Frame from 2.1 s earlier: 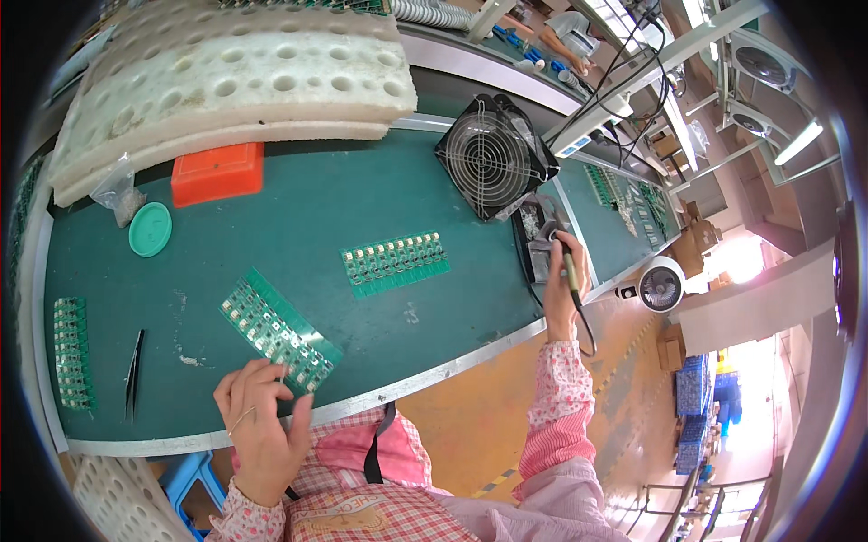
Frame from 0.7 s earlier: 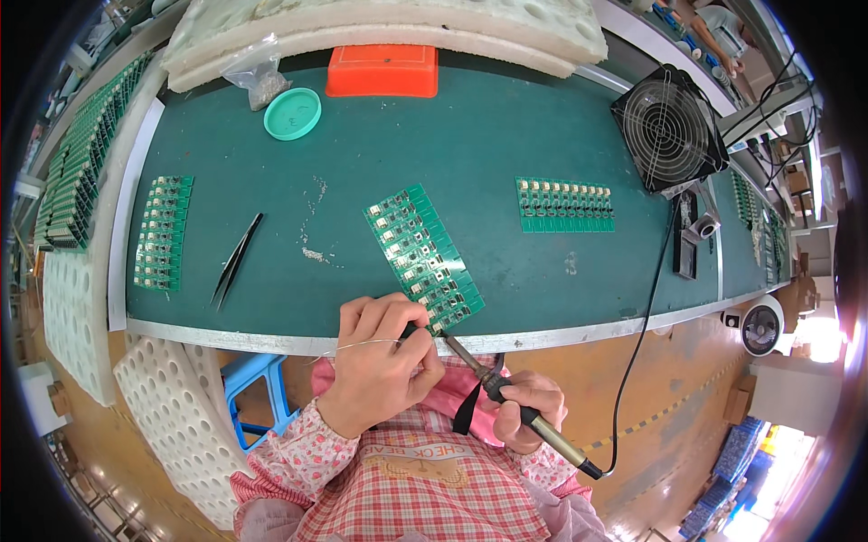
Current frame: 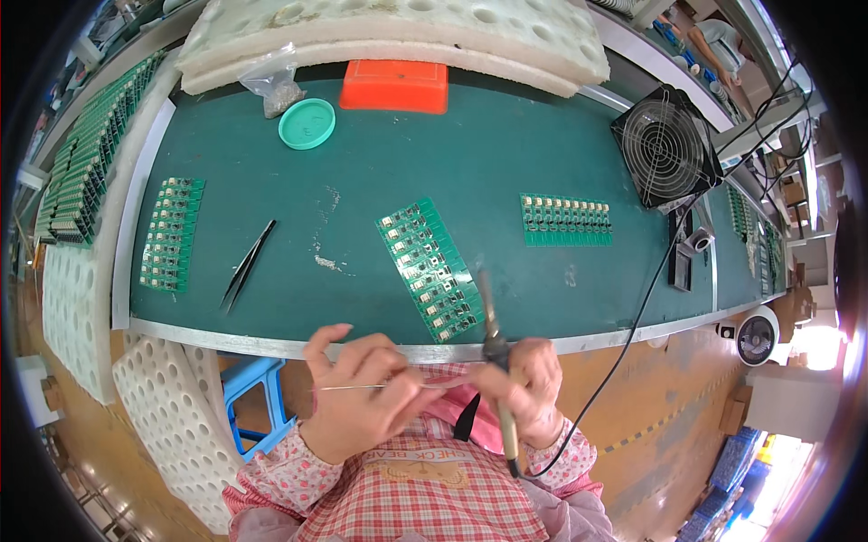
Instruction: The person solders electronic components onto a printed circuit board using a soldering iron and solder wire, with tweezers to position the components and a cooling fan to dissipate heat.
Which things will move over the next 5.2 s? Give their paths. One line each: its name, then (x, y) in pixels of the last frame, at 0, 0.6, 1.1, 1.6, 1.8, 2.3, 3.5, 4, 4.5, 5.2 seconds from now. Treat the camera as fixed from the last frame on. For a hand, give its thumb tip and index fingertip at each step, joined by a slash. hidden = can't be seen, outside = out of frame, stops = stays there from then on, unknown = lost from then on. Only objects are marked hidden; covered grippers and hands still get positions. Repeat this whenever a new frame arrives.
soldering iron: (499, 373) (573, 375) (523, 389) (497, 401) (485, 409) (556, 377) (476, 402) (532, 380) (522, 374) (478, 378)
thin solder wire: (382, 386) (365, 351) (375, 353) (376, 354) (377, 354) (373, 355) (373, 344) (368, 342) (369, 330) (373, 331)
left hand: (420, 384)/(410, 390) (412, 347)/(401, 357) (423, 350)/(409, 358) (425, 348)/(411, 356) (425, 348)/(412, 356) (423, 349)/(408, 360) (423, 338)/(409, 341) (420, 336)/(405, 342) (418, 325)/(408, 323) (418, 325)/(407, 323)
right hand: (478, 385)/(471, 364) (521, 349)/(545, 337) (485, 371)/(503, 364) (469, 377)/(477, 376) (466, 391)/(470, 388) (529, 373)/(543, 358) (451, 386)/(461, 375) (507, 362)/(511, 356) (492, 353)/(500, 350) (458, 363)/(461, 357)

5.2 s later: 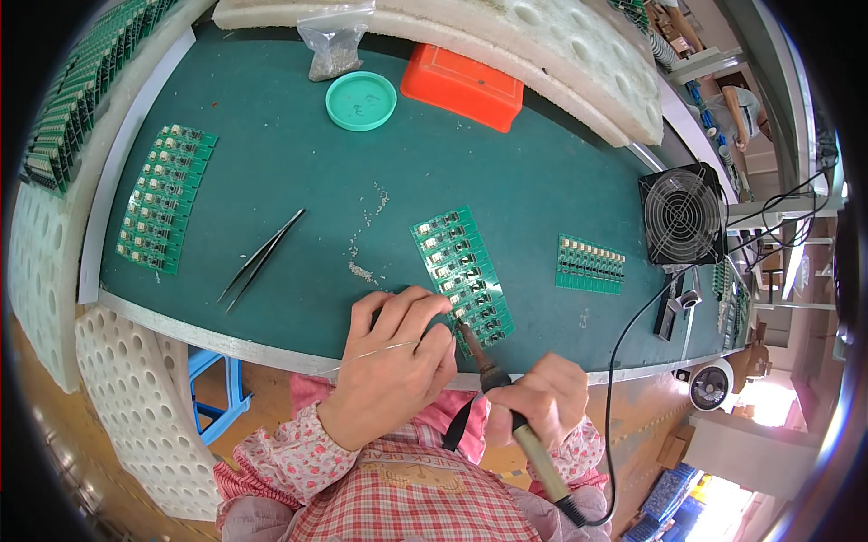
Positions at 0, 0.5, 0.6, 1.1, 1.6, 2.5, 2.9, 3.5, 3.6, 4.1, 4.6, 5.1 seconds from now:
soldering iron: (511, 412) (544, 419) (556, 413) (546, 395) (514, 400) (550, 388) (530, 380) (505, 401) (532, 402) (543, 384) (506, 394) (504, 361)
thin solder wire: (393, 346) (392, 346) (393, 345) (390, 330) (392, 333) (378, 318) (382, 321) (375, 324) (376, 322) (381, 323) (380, 324) (392, 387)
left hand: (441, 344)/(435, 344) (440, 345)/(432, 349) (440, 345)/(432, 349) (440, 331)/(432, 331) (439, 333)/(435, 330) (436, 319)/(429, 310) (438, 322)/(430, 316) (429, 322)/(427, 313) (430, 323)/(429, 312) (439, 323)/(434, 316) (437, 322)/(434, 313) (449, 392)/(448, 383)
right hand: (489, 394)/(500, 391) (518, 398)/(528, 396) (533, 392)/(539, 391) (516, 372)/(526, 371) (488, 381)/(500, 380) (522, 363)/(531, 362) (501, 362)/(512, 356) (478, 379)/(488, 374) (498, 383)/(512, 377) (516, 363)/(527, 359) (488, 367)/(494, 368) (474, 377)/(479, 357)

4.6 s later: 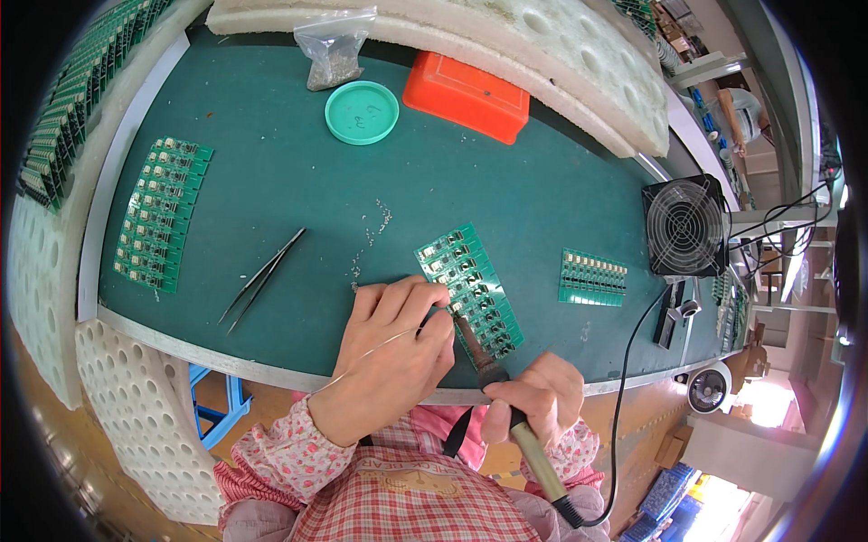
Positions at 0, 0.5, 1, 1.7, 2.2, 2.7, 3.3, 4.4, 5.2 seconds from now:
soldering iron: (510, 412) (507, 378) (570, 371) (550, 389) (530, 387) (510, 405) (565, 336) (561, 334) (638, 378)
thin solder wire: (384, 340) (396, 403) (376, 354) (373, 333) (374, 333) (372, 332) (372, 328) (373, 325) (370, 300)
left hand: (441, 337)/(438, 329) (453, 408)/(452, 400) (435, 361)/(418, 366) (428, 332)/(413, 344) (432, 334)/(423, 333) (429, 335)/(420, 334) (427, 332)/(411, 342) (426, 331)/(411, 339) (440, 314)/(422, 309)
right hand: (492, 385)/(499, 387) (477, 392)/(483, 375) (548, 366)/(563, 346) (514, 368)/(531, 360) (498, 371)/(514, 360) (462, 382)/(485, 374) (569, 314)/(557, 319) (560, 311)/(552, 317) (648, 361)/(633, 355)

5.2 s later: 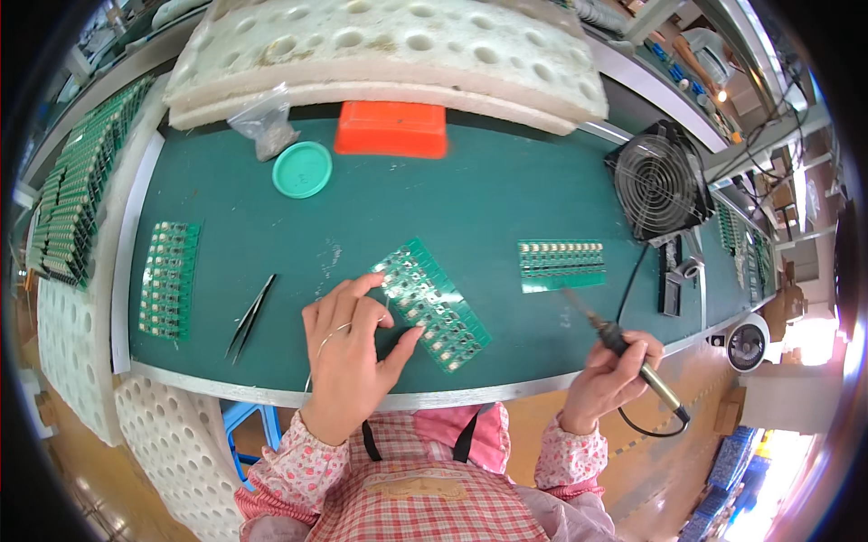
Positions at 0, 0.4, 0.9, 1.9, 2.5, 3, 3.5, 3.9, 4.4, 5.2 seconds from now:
soldering iron: (629, 356) (694, 318) (690, 316) (551, 352) (506, 363) (492, 367) (468, 388) (525, 359) (458, 395) (523, 356)
green circuit board panel: (430, 305) (422, 319) (437, 316) (441, 320) stops
thin solder wire: (338, 328) (315, 339) (326, 359) (342, 331) (359, 345) (361, 349) (361, 348) (360, 348) stops
left hand: (406, 330)/(381, 328) (368, 336)/(356, 344) (370, 344)/(362, 365) (397, 328)/(382, 345) (409, 338)/(399, 334) (413, 342)/(404, 336) (411, 337)/(399, 342) (411, 342)/(404, 336) (412, 342)/(403, 335) (411, 334)/(396, 340)
right hand: (636, 336)/(620, 333) (698, 307)/(696, 299) (684, 299)/(685, 288) (540, 345)/(538, 333) (470, 352)/(483, 342) (462, 359)/(479, 345) (443, 365)/(455, 360) (501, 347)/(516, 342) (436, 370)/(449, 365) (507, 338)/(520, 335)

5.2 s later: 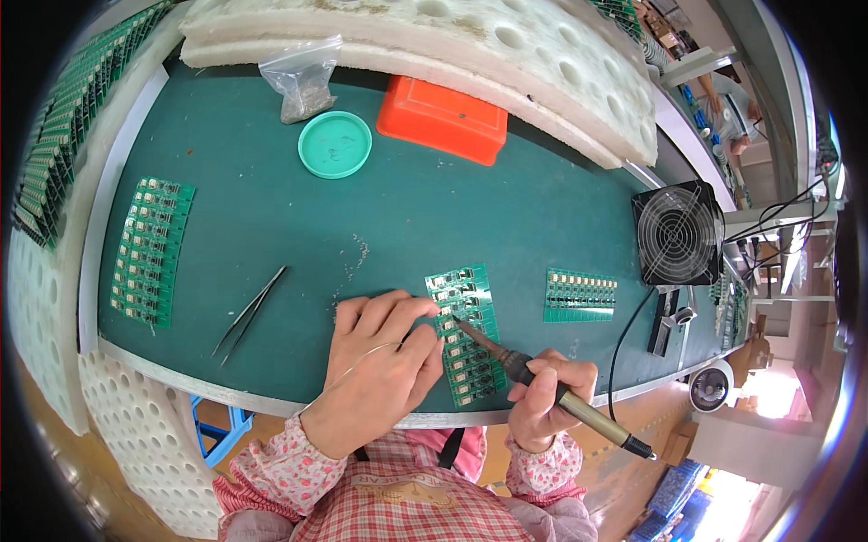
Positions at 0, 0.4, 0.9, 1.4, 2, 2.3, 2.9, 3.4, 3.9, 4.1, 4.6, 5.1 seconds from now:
soldering iron: (548, 388) (541, 411) (517, 425) (492, 427) (529, 430) (558, 392) (550, 387) (546, 375) (543, 373) (540, 374) (565, 385) (531, 390)
left hand: (431, 347)/(417, 353) (440, 361)/(430, 344) (442, 364)/(435, 338) (438, 364)/(433, 336) (430, 339)/(421, 337) (429, 358)/(424, 360) (425, 354)/(426, 350) (427, 354)/(429, 348) (428, 352)/(430, 344) (429, 349)/(431, 341) (422, 346)/(408, 353) (424, 337)/(417, 337)
right hand: (537, 368)/(545, 365) (510, 393)/(530, 390) (491, 402)/(504, 399) (468, 403)/(487, 400) (482, 421)/(516, 404) (543, 373)/(550, 371) (547, 370)/(543, 368) (550, 356)/(546, 360) (552, 356)/(542, 359) (541, 358)/(542, 361) (554, 368)/(560, 364) (498, 370)/(520, 370)

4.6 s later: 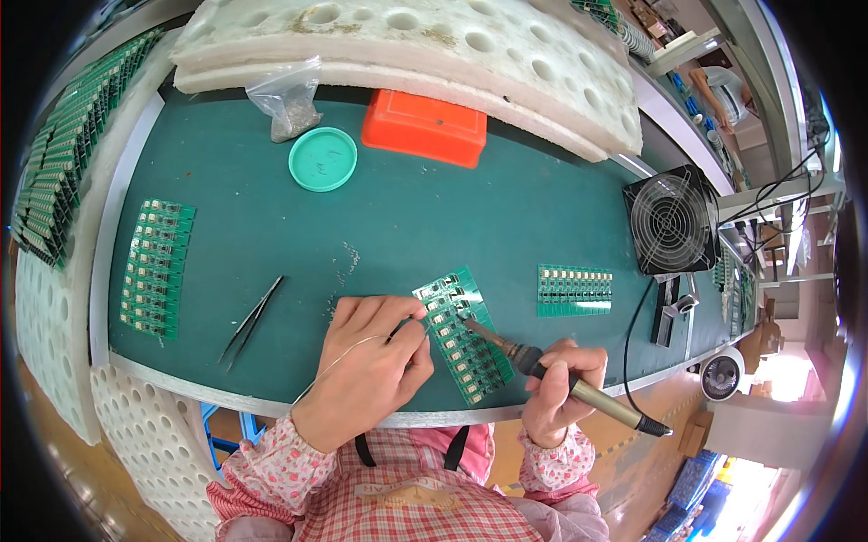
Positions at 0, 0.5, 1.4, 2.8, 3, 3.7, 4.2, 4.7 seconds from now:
soldering iron: (560, 378) (525, 383) (479, 409) (507, 377) (500, 377) (536, 383) (520, 361) (521, 356)
green circuit board panel: (464, 335) (462, 333) (466, 332) (464, 332) (464, 332) (462, 333) (464, 330) (477, 312)
thin solder wire: (362, 341) (365, 340) (369, 346) (366, 321) (368, 320) (356, 318) (338, 302) (369, 346)
left hand: (418, 346)/(404, 353) (419, 337)/(413, 338) (419, 342)/(408, 344) (418, 323)/(409, 322) (416, 326)/(418, 304) (414, 325)/(405, 324) (405, 322)/(395, 328) (448, 340)/(441, 320)
right hand: (548, 361)/(555, 357) (491, 366)/(513, 364) (460, 380)/(471, 382) (474, 358)/(499, 351) (468, 356)/(490, 355) (503, 361)/(522, 362) (466, 382)/(514, 342) (461, 366)/(534, 325)

